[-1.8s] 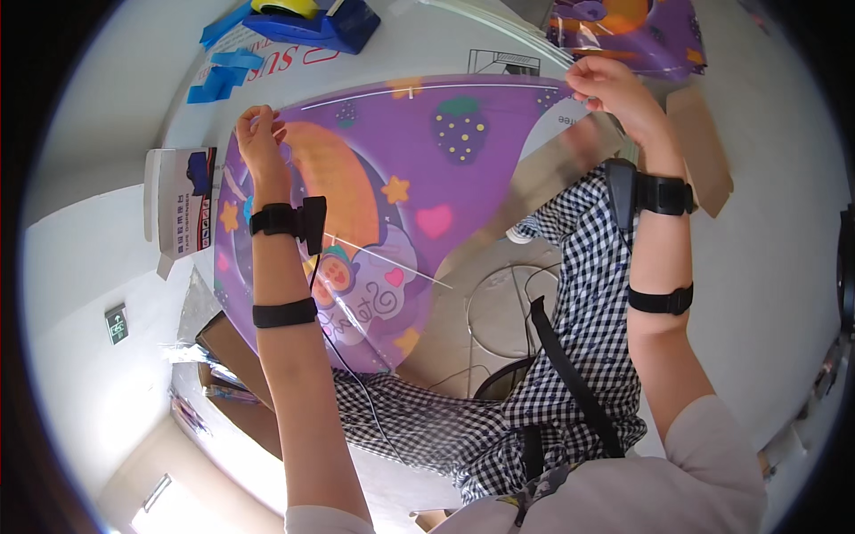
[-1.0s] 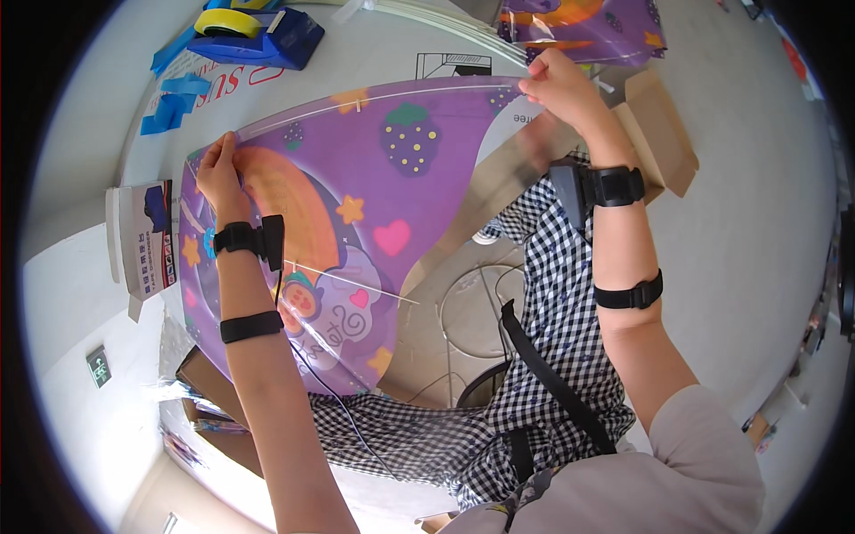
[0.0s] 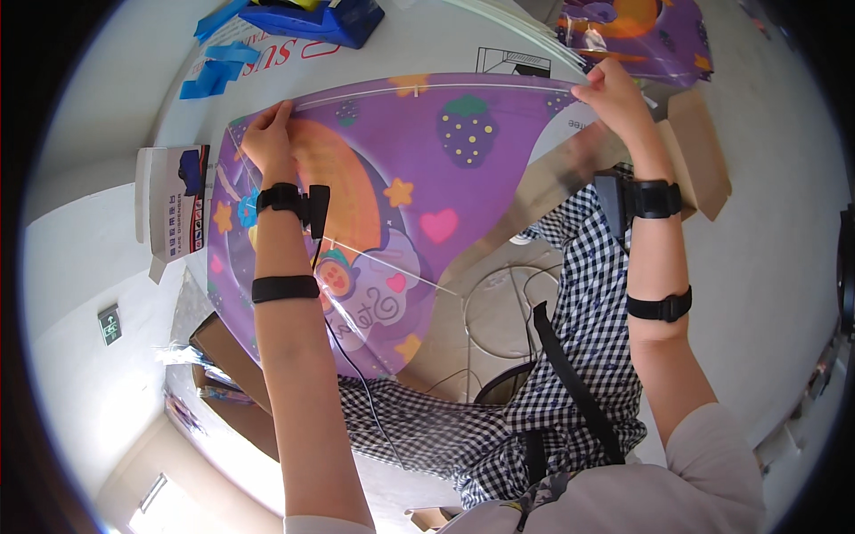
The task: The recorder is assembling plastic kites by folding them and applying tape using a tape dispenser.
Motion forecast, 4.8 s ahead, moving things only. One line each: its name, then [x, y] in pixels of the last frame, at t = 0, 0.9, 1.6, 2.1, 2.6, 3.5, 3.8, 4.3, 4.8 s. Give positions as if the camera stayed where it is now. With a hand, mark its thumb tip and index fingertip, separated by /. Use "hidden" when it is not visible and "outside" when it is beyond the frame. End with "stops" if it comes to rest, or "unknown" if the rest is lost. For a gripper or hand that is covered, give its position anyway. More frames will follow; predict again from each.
left hand: [288, 103]/[283, 105] [290, 101]/[285, 101] [290, 102]/[285, 102] [290, 102]/[283, 103] [294, 102]/[287, 103] [294, 105]/[273, 114] [315, 102]/[297, 86] [401, 130]/[367, 90] [326, 115]/[296, 98]

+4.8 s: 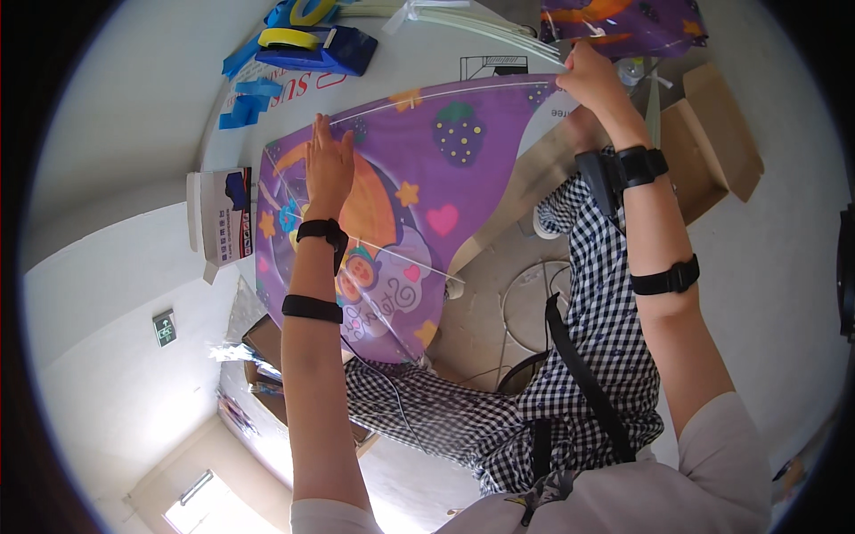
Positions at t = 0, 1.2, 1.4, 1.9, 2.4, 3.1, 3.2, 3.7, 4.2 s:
left hand: [347, 133]/[320, 121] [452, 131]/[408, 93] [438, 122]/[390, 96] [543, 131]/[514, 81] [546, 117]/[539, 83] [554, 124]/[557, 92] [554, 126]/[554, 96] [552, 120]/[557, 91] [553, 117]/[557, 92]

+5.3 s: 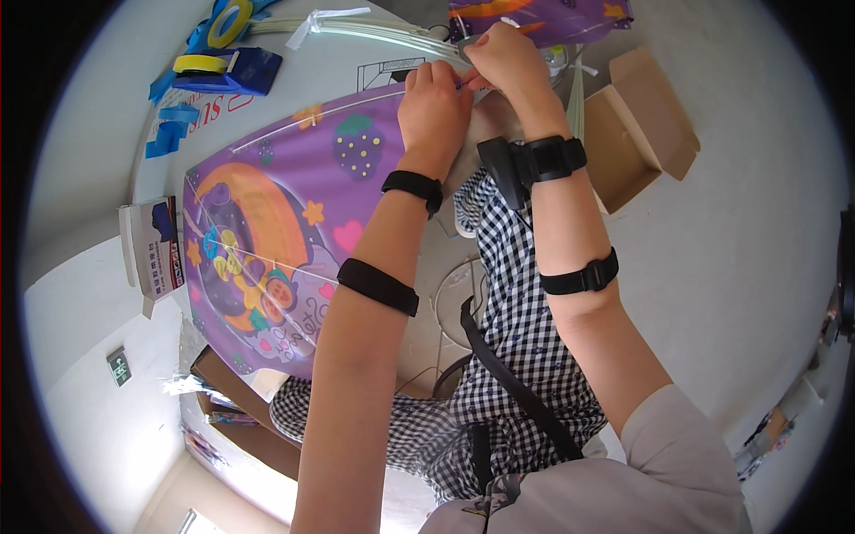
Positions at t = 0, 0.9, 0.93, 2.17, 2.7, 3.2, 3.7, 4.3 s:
left hand: [466, 90]/[452, 81] [454, 81]/[448, 81] [455, 82]/[448, 82] [439, 82]/[435, 81] [435, 79]/[430, 78] [452, 83]/[439, 82] [442, 90]/[439, 79] [444, 80]/[451, 73]
right hand: [474, 48]/[485, 49] [458, 63]/[470, 67] [457, 63]/[469, 67] [460, 71]/[472, 59] [464, 72]/[478, 58] [443, 71]/[460, 64] [465, 72]/[466, 56] [463, 76]/[464, 62]

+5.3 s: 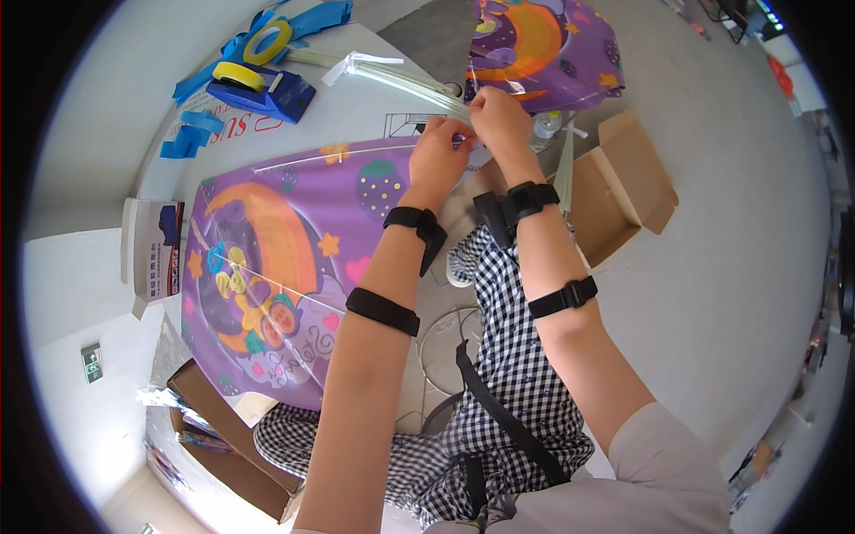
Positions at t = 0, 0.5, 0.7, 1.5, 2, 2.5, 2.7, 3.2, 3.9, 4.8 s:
purple printed plastic kite: [302, 255] [304, 253] [307, 251] [310, 250] [310, 251] [311, 251] [310, 251] [314, 252] [317, 251] [321, 257]
thin white kite rod: hidden [464, 100] [544, 119] hidden hidden hidden hidden hidden hidden hidden
left hand: [471, 142]/[468, 135] [473, 138]/[469, 135] [476, 137]/[474, 134] [470, 133]/[471, 130] [471, 133]/[473, 130] [474, 134]/[475, 132] [475, 136]/[475, 134] [475, 134]/[476, 134] [473, 129]/[474, 130] [472, 120]/[466, 121]
right hand: [479, 109]/[476, 109] [550, 135]/[549, 137] [682, 194]/[680, 191] [504, 145]/[500, 135] [487, 143]/[483, 134] [487, 139]/[486, 136] [489, 133]/[489, 129] [483, 135]/[489, 132] [485, 132]/[488, 129] [476, 126]/[482, 121]

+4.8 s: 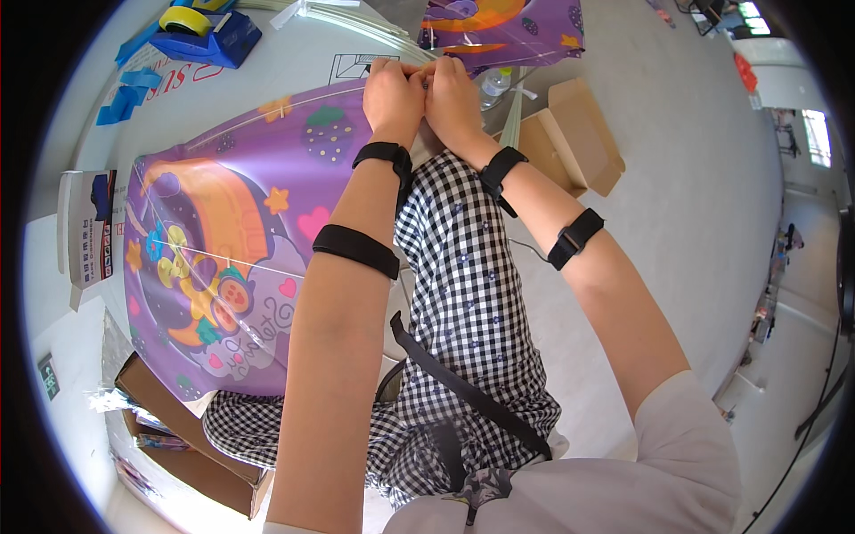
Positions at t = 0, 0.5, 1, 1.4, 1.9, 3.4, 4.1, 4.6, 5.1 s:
left hand: [419, 72]/[412, 73] [422, 75]/[418, 75] [428, 81]/[419, 54] [422, 79]/[418, 58] [423, 76]/[415, 58] [423, 80]/[430, 69] [422, 80]/[428, 72] stops
right hand: [424, 77]/[430, 73] [427, 81]/[435, 72] [456, 68]/[477, 46] [431, 65]/[452, 36] [436, 71]/[447, 40] [464, 75]/[468, 65] [473, 103]/[480, 80] [484, 102]/[488, 89] [486, 107]/[483, 107]

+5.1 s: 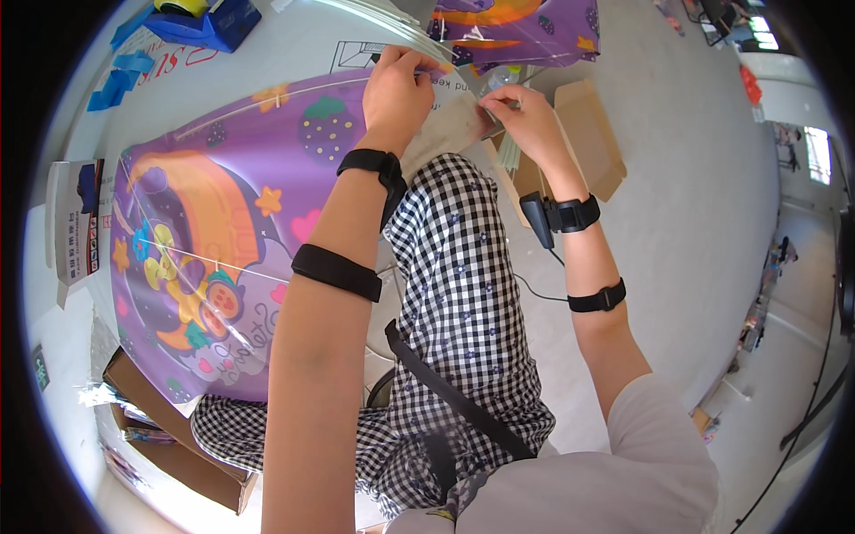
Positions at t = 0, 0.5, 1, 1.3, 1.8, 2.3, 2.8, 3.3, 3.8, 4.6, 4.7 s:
left hand: [423, 75]/[434, 69] [446, 84]/[449, 66] [446, 81]/[440, 72] [443, 82]/[436, 77] [438, 76]/[432, 73] [442, 78]/[436, 66] [443, 82]/[435, 62] [426, 80]/[432, 60] [431, 80]/[436, 61] [433, 73]/[428, 63] [433, 72]/[427, 64]
right hand: [491, 103]/[488, 103] [471, 89]/[466, 94] [461, 83]/[456, 79] [460, 82]/[452, 79] [480, 63]/[483, 55] [468, 85]/[472, 83] [483, 99]/[494, 98] [450, 75]/[456, 70] [442, 77]/[455, 82] [440, 66]/[445, 77] [441, 65]/[445, 75]

